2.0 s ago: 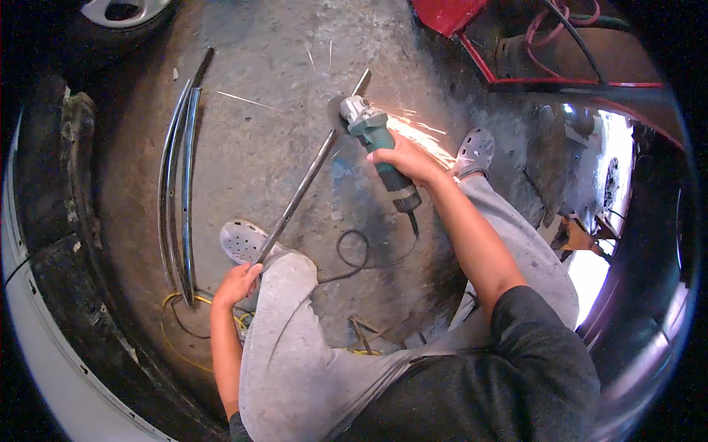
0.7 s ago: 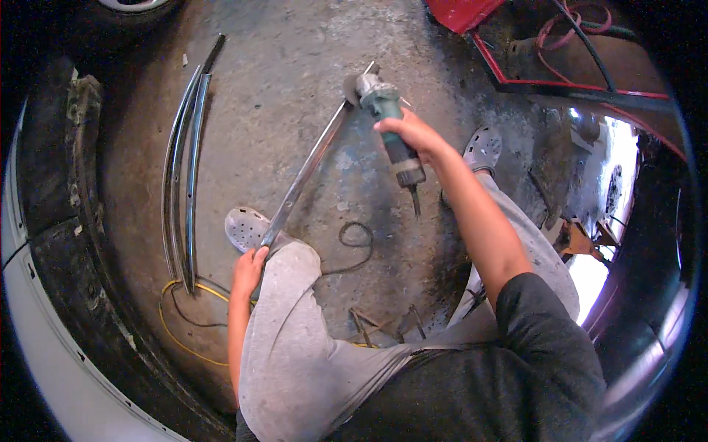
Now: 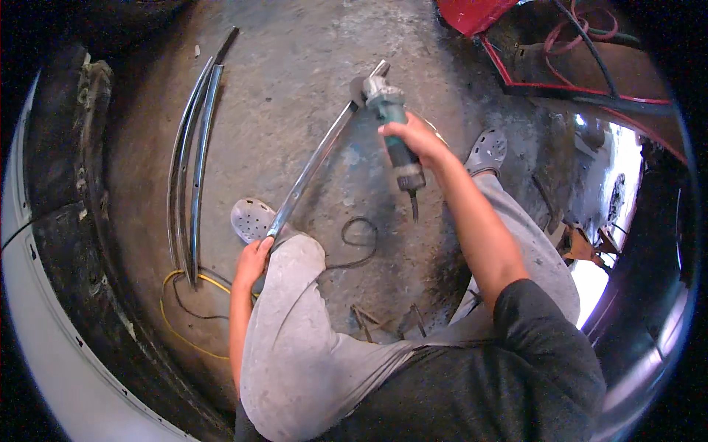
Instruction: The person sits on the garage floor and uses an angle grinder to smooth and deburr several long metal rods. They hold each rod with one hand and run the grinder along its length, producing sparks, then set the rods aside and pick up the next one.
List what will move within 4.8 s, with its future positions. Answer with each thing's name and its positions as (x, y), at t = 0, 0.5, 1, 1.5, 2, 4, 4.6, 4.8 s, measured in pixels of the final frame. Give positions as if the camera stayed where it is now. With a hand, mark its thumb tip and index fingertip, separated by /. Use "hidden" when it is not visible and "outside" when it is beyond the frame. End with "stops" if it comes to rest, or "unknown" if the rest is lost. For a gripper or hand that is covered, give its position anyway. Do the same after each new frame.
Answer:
green angle grinder: (393, 128) (355, 194) (476, 158) (588, 306) (501, 277) (350, 203) (337, 221) (345, 204)
long curved chrome rod: (312, 165) (315, 169) (307, 156) (375, 300) (347, 326) (300, 159) (307, 169) (308, 170)
left hand: (271, 237)/(265, 255) (273, 237)/(266, 251) (271, 223)/(250, 225) (376, 255)/(362, 219) (487, 302)/(496, 245) (257, 238)/(245, 242) (267, 243)/(257, 241) (267, 242)/(256, 239)
right hand: (382, 132)/(385, 121) (347, 210)/(350, 184) (467, 160)/(469, 142) (584, 324)/(588, 278) (491, 304)/(514, 252) (346, 216)/(350, 190) (337, 236)/(342, 205) (340, 223)/(346, 196)

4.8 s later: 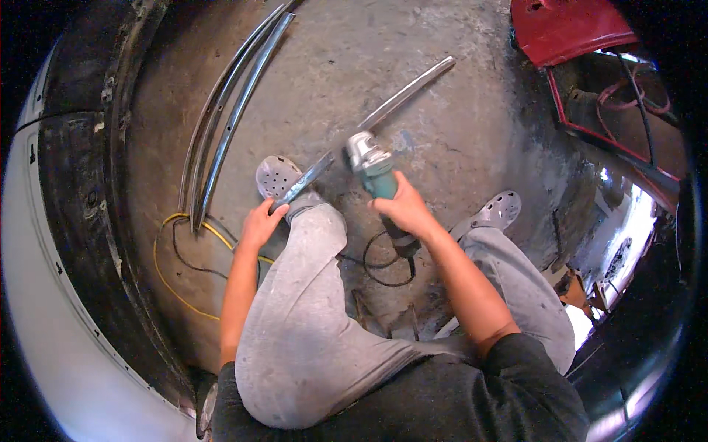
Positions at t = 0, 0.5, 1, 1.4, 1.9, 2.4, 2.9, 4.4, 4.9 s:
green angle grinder: (381, 187) (379, 181) (411, 156) (437, 133) (463, 138) (439, 148) (441, 143) (436, 148) (488, 140)
long curved chrome rod: (343, 145) (345, 142) (350, 138) (347, 130) (343, 134) (340, 141) (337, 143) (332, 142) (344, 128)
left hand: (285, 206)/(273, 201) (285, 207)/(275, 205) (284, 208)/(273, 207) (279, 209)/(267, 210) (272, 219)/(258, 223) (273, 218)/(260, 223) (273, 216)/(254, 219) (264, 214)/(258, 227) (258, 201)/(251, 218)
right hand: (372, 205)/(382, 179) (372, 196)/(381, 174) (400, 166)/(404, 147) (429, 132)/(431, 122) (455, 134)/(458, 128) (431, 147)/(440, 139) (436, 143)/(441, 133) (430, 152)/(436, 136) (477, 139)/(486, 131)

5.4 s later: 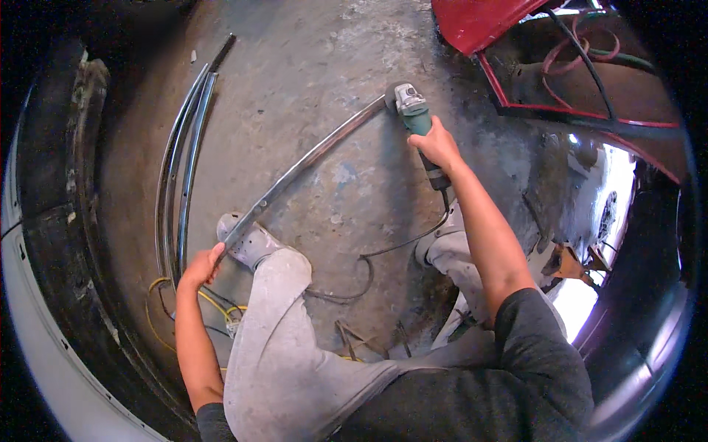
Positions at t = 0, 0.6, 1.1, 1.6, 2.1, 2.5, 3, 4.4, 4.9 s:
green angle grinder: (421, 133) (325, 198) (364, 178) (327, 206) (317, 222) (376, 175) (336, 212) (391, 157) (373, 187)
long curved chrome rod: (294, 171) (276, 188) (276, 194) (275, 198) (272, 203) (281, 196) (283, 194) (298, 186) (295, 185)
left hand: (221, 243)/(217, 268) (224, 243)/(218, 268) (228, 242)/(221, 269) (231, 243)/(224, 271) (231, 244)/(224, 273) (232, 245)/(225, 275) (231, 246)/(224, 276) (233, 256)/(229, 281) (232, 254)/(228, 278)
right hand: (411, 139)/(427, 120) (331, 216)/(334, 183) (361, 196)/(370, 169) (330, 225)/(337, 190) (325, 238)/(329, 204) (369, 192)/(381, 164) (340, 228)/(346, 195) (379, 161)/(388, 147) (364, 198)/(371, 176)

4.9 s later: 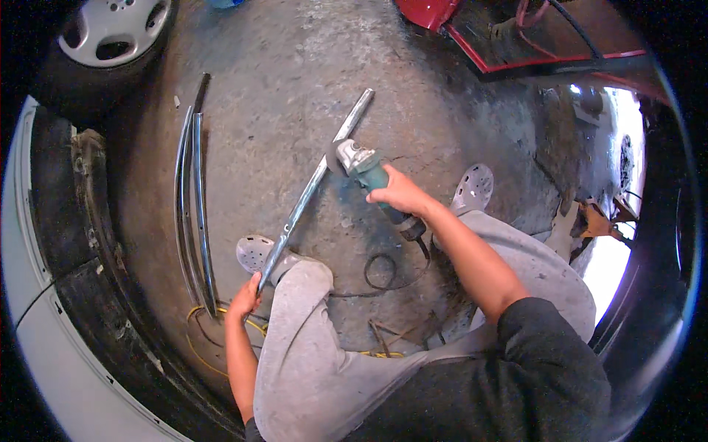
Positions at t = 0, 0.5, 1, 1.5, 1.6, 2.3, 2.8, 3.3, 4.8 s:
green angle grinder: (377, 185) (409, 124) (347, 198) (376, 158) (397, 137) (331, 210) (394, 145) (389, 141) (334, 201)
long curved chrome rod: (305, 197) (305, 189) (294, 201) (298, 191) (300, 190) (287, 203) (291, 198) stops
left hand: (258, 272)/(258, 296) (260, 274)/(256, 283) (260, 273)/(254, 275) (262, 273)/(253, 271) stops
right hand: (369, 198)/(373, 175) (399, 135)/(411, 115) (352, 215)/(355, 186) (376, 173)/(383, 147) (393, 150)/(403, 125) (338, 225)/(340, 197) (390, 158)/(398, 132) (386, 155)/(395, 129) (342, 217)/(342, 187)

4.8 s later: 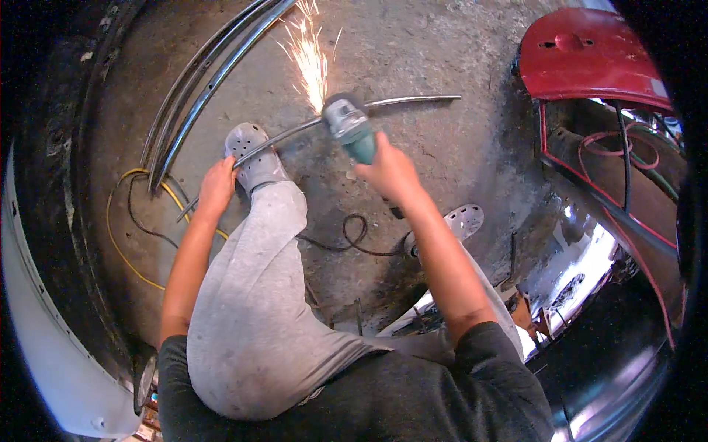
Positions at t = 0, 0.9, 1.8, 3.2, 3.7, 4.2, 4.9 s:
green angle grinder: (362, 149) (461, 139) (465, 147) (380, 161) (484, 145) (437, 152) (443, 156)
long curved chrome rod: (312, 122) (316, 130) (318, 131) (317, 125) (318, 125) (318, 134) (319, 142)
left hand: (235, 171)/(230, 163) (230, 176)/(230, 163) (236, 175)/(228, 161) (241, 163)/(228, 170) (240, 166)/(226, 167) (247, 172)/(231, 168) (250, 172)/(232, 167)
right hand: (360, 167)/(376, 143) (452, 148)/(470, 134) (455, 152)/(471, 138) (378, 177)/(395, 151) (472, 145)/(488, 138) (429, 161)/(449, 145) (428, 168)/(446, 149)

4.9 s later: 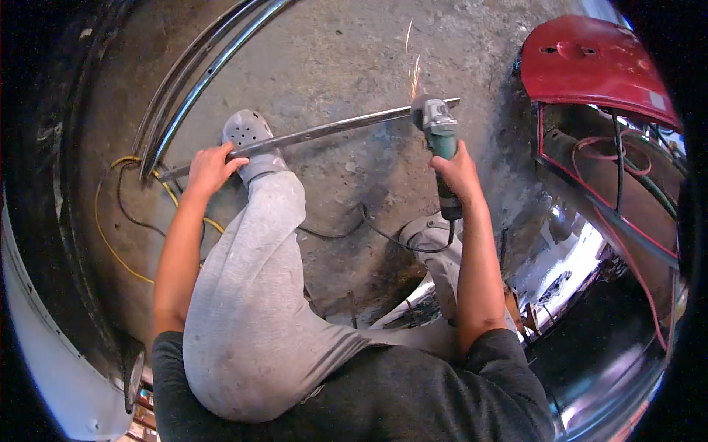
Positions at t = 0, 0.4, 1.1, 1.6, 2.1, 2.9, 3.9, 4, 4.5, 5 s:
green angle grinder: (444, 151) (364, 167) (480, 143) (386, 165) (425, 154) (435, 158) (491, 158) (485, 171) (500, 292) (526, 304)
long curved chrome rod: (319, 131) (313, 133) (318, 133) (314, 137) (313, 138) (314, 137) (319, 138) (320, 133) (327, 113) (325, 430)
left hand: (247, 160)/(228, 155) (244, 160)/(227, 154) (242, 159)/(226, 154) (237, 160)/(228, 154) (230, 160)/(229, 152) (226, 161)/(229, 150) (233, 166)/(233, 152) (237, 170)/(230, 157) (246, 146)/(238, 124) (548, 307)/(529, 267)
right hand: (429, 162)/(446, 145) (366, 185)/(382, 155) (467, 143)/(478, 133) (383, 183)/(399, 158) (418, 169)/(435, 153) (427, 170)/(446, 155) (478, 154)/(491, 151) (478, 164)/(484, 161) (500, 295)/(506, 273) (532, 333)/(550, 294)

